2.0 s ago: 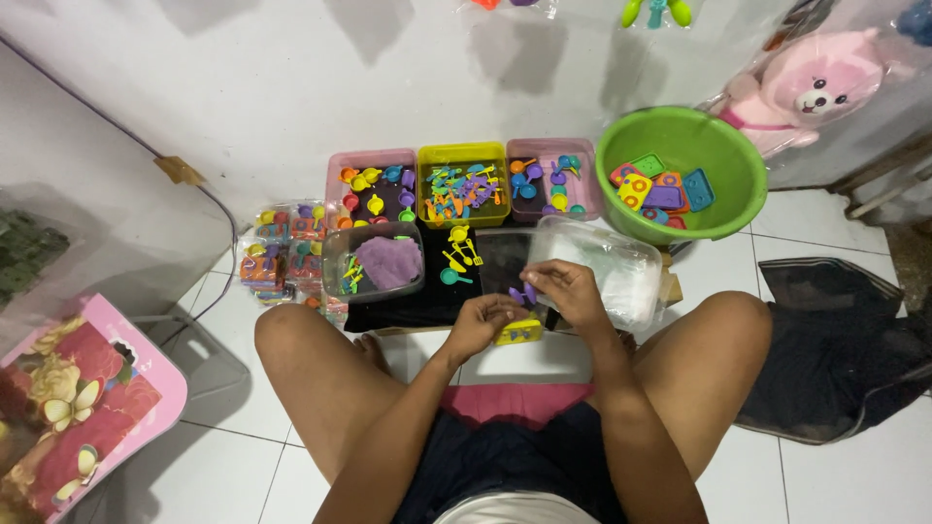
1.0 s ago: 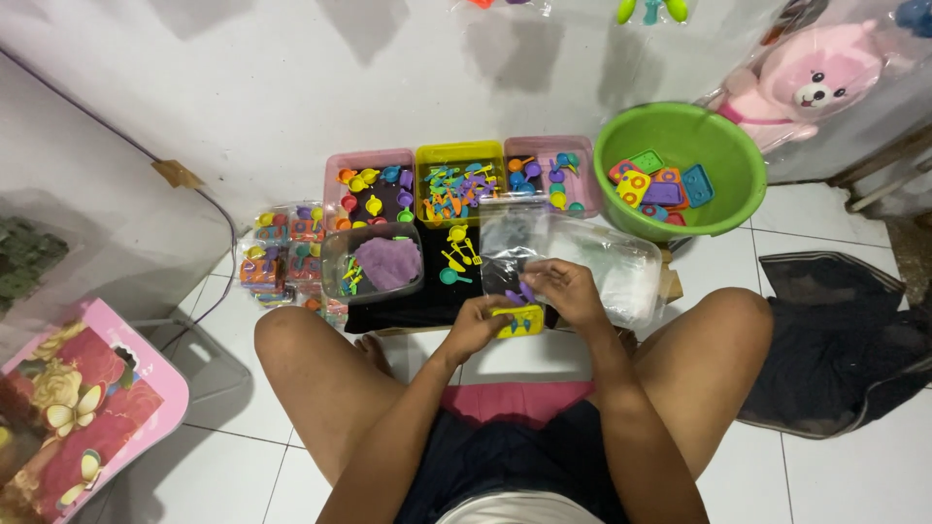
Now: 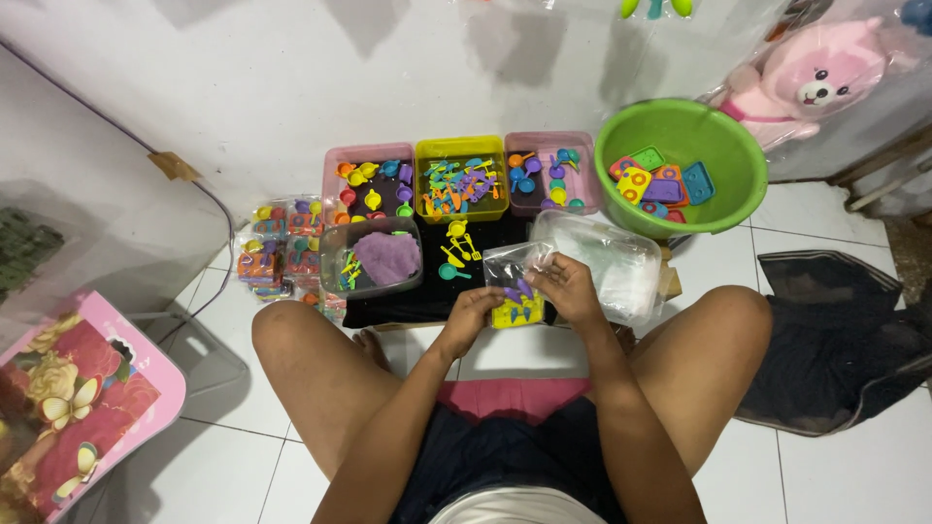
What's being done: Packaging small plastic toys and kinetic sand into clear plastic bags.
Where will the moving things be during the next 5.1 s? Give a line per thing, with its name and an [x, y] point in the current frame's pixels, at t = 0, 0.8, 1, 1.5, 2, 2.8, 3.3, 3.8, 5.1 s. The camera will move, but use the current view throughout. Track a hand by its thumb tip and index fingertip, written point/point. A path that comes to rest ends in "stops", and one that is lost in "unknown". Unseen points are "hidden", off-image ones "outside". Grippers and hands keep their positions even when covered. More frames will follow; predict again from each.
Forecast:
left hand: [501, 300]/[512, 292] [499, 298]/[517, 283] [498, 296]/[517, 283] [499, 306]/[514, 284] [501, 295]/[515, 281] [501, 306]/[512, 282] [502, 312]/[510, 275] [513, 315]/[511, 283] [501, 291]/[497, 277]

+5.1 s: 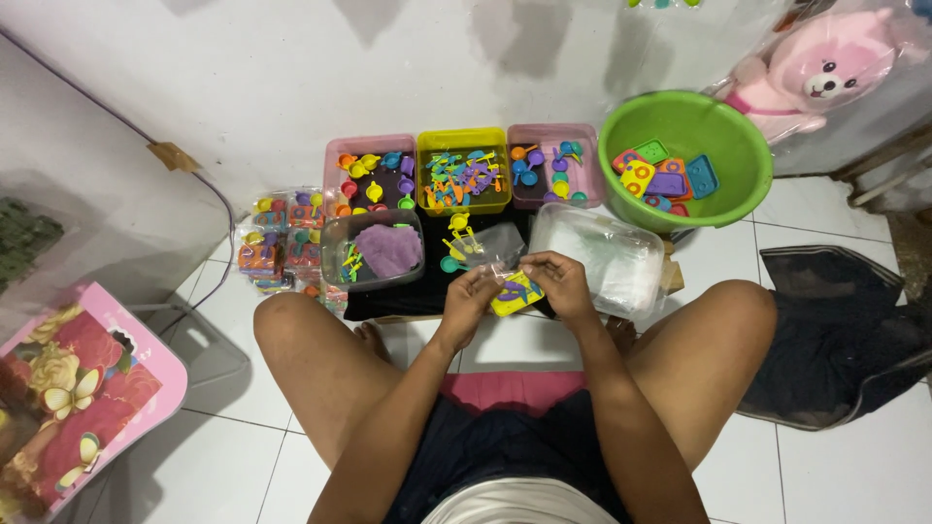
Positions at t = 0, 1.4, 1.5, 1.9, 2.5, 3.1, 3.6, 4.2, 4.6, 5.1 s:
clear plastic bag with yellow toy stove: [504, 277] [404, 251] [397, 244] [410, 248] [414, 252] [479, 265] [505, 290] [515, 300] stops
bunch of yellow toy utensils: [463, 242] [463, 242] [463, 242] [449, 239] [476, 250] [512, 265] [531, 266] [540, 251] [541, 250] [532, 262]
left hand: [502, 283]/[497, 270] [375, 238]/[403, 221] [367, 236]/[399, 220] [384, 242]/[395, 219] [398, 246]/[407, 226] [473, 271]/[481, 242] [501, 283]/[514, 278] [517, 293]/[526, 290] [515, 293]/[525, 286] [513, 291]/[524, 283]
right hand: [521, 269]/[520, 258] [480, 278]/[478, 271] [472, 270]/[471, 263] [452, 239]/[459, 235] [463, 255]/[465, 243] [521, 246]/[517, 251] [539, 254]/[538, 249] [551, 246]/[559, 239] [550, 245]/[567, 234] [541, 254]/[551, 241]

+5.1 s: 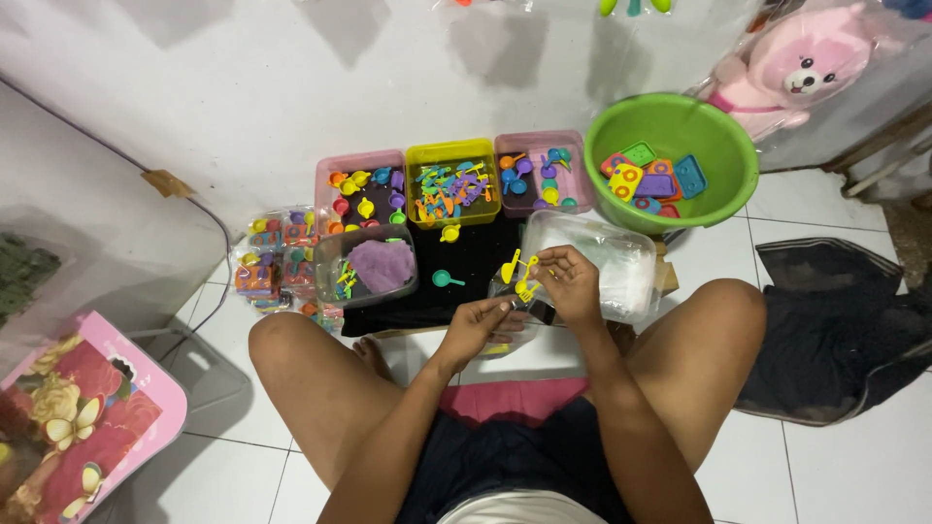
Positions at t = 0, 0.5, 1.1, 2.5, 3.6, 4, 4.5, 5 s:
clear plastic bag with yellow toy stove: [507, 316] [509, 315] [508, 314] [514, 304] [511, 297] stops
bunch of yellow toy utensils: [521, 277] [520, 283] [514, 307] [515, 319] [508, 294] stops
left hand: [505, 306]/[516, 297] [504, 305]/[514, 293] [507, 304]/[513, 292] [510, 339]/[518, 322] [506, 322]/[506, 301] [508, 319]/[507, 303] stops
right hand: [531, 268]/[541, 254] [530, 273]/[537, 258] [517, 279]/[520, 285] [521, 278]/[516, 266] [516, 281]/[526, 277] [517, 277]/[524, 272] [518, 282]/[523, 275] [511, 292]/[516, 282]

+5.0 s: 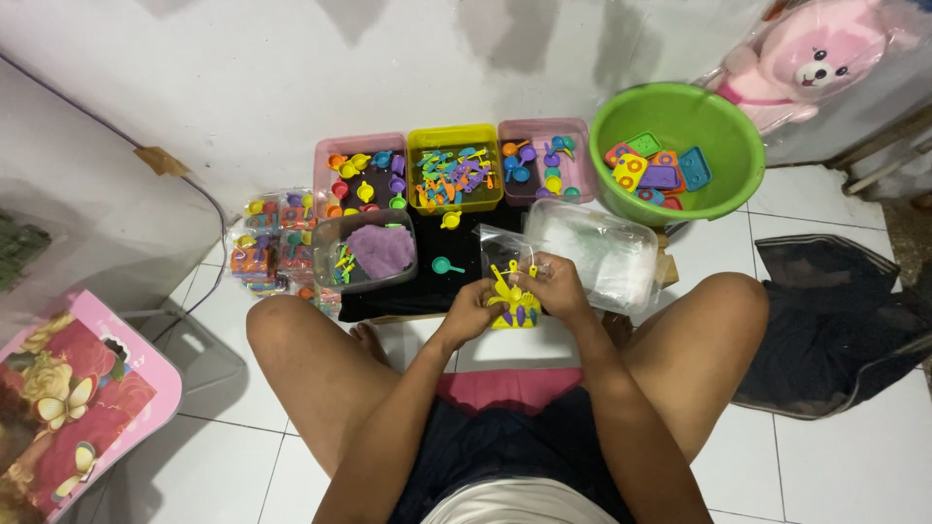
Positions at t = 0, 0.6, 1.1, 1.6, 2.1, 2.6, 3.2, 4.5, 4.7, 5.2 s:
left hand: [507, 308]/[508, 298] [508, 306]/[509, 298] [515, 304]/[514, 291] [506, 285]/[510, 293] [509, 287]/[511, 293] [515, 312]/[513, 284] [493, 269]/[506, 281] [523, 321]/[512, 284] [519, 315]/[507, 279] [516, 306]/[506, 281]
right hand: [514, 279]/[520, 270] [515, 270]/[517, 261] [517, 269]/[521, 259] [517, 267]/[520, 258] [525, 257]/[522, 270] [521, 264]/[527, 260] [524, 258]/[530, 259] [542, 256]/[533, 254] stops

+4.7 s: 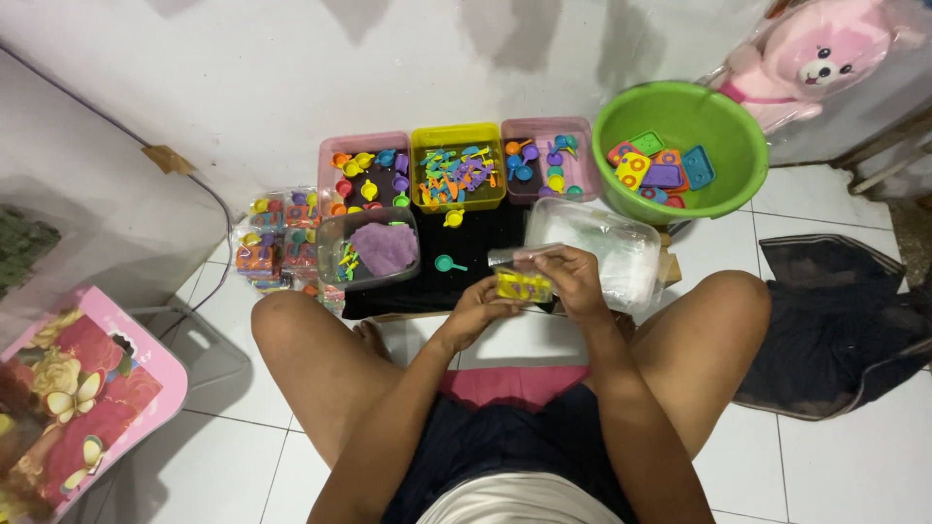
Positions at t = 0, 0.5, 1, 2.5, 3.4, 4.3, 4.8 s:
clear plastic bag with yellow toy stove: [523, 278] [525, 278] [527, 284] [525, 286] [523, 288] [503, 258] [509, 269]
left hand: [520, 314]/[508, 278] [517, 306]/[507, 280] [499, 290]/[507, 279] [507, 291]/[509, 284] [530, 328]/[517, 285] [514, 302]/[484, 249] [500, 286]/[508, 264]
right hand: [536, 258]/[532, 255] [537, 253]/[533, 252] [545, 252]/[538, 252] [540, 253]/[537, 254] [539, 247]/[538, 247] [479, 282]/[482, 259] [499, 275]/[515, 234]

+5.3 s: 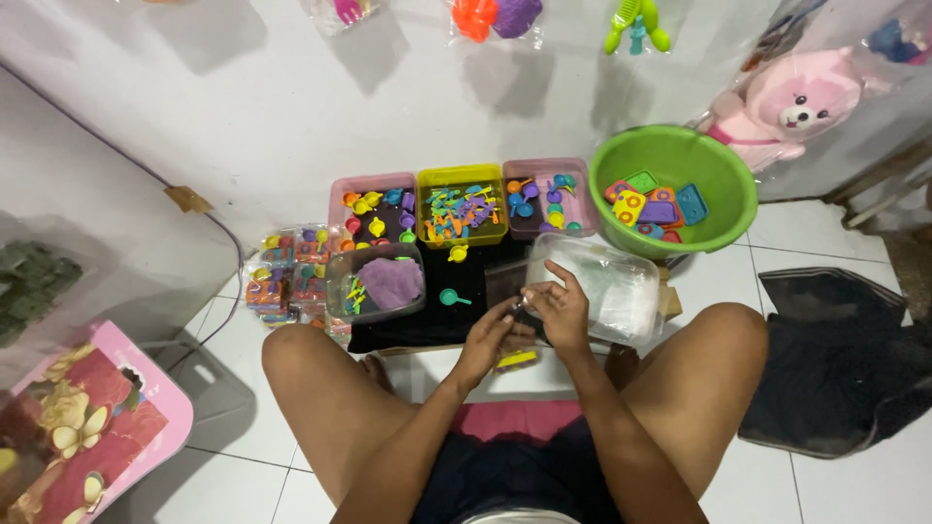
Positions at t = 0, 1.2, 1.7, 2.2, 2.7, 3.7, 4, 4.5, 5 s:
clear plastic bag with yellow toy stove: [513, 314] [376, 251] [370, 246] [420, 268] [490, 312] [498, 321] [503, 317] [503, 316] [511, 307]
teal toy frying pan: [450, 297] [450, 297] [439, 304] [486, 297] [554, 257] [518, 297] [518, 299] [520, 300] [525, 289]
left hand: [506, 321]/[513, 299] [362, 243]/[384, 229] [346, 234]/[372, 221] [404, 251]/[428, 241] [484, 303]/[504, 303] [493, 311]/[512, 311] [491, 309]/[512, 304] [495, 310]/[512, 309] [507, 338]/[517, 323]
right hand: [528, 296]/[549, 262] [475, 303]/[473, 295] [433, 311]/[437, 296] [485, 300]/[488, 274] [555, 255]/[557, 242] [520, 294]/[517, 282] [515, 292]/[513, 273] [513, 281]/[512, 275] [523, 270]/[520, 267]

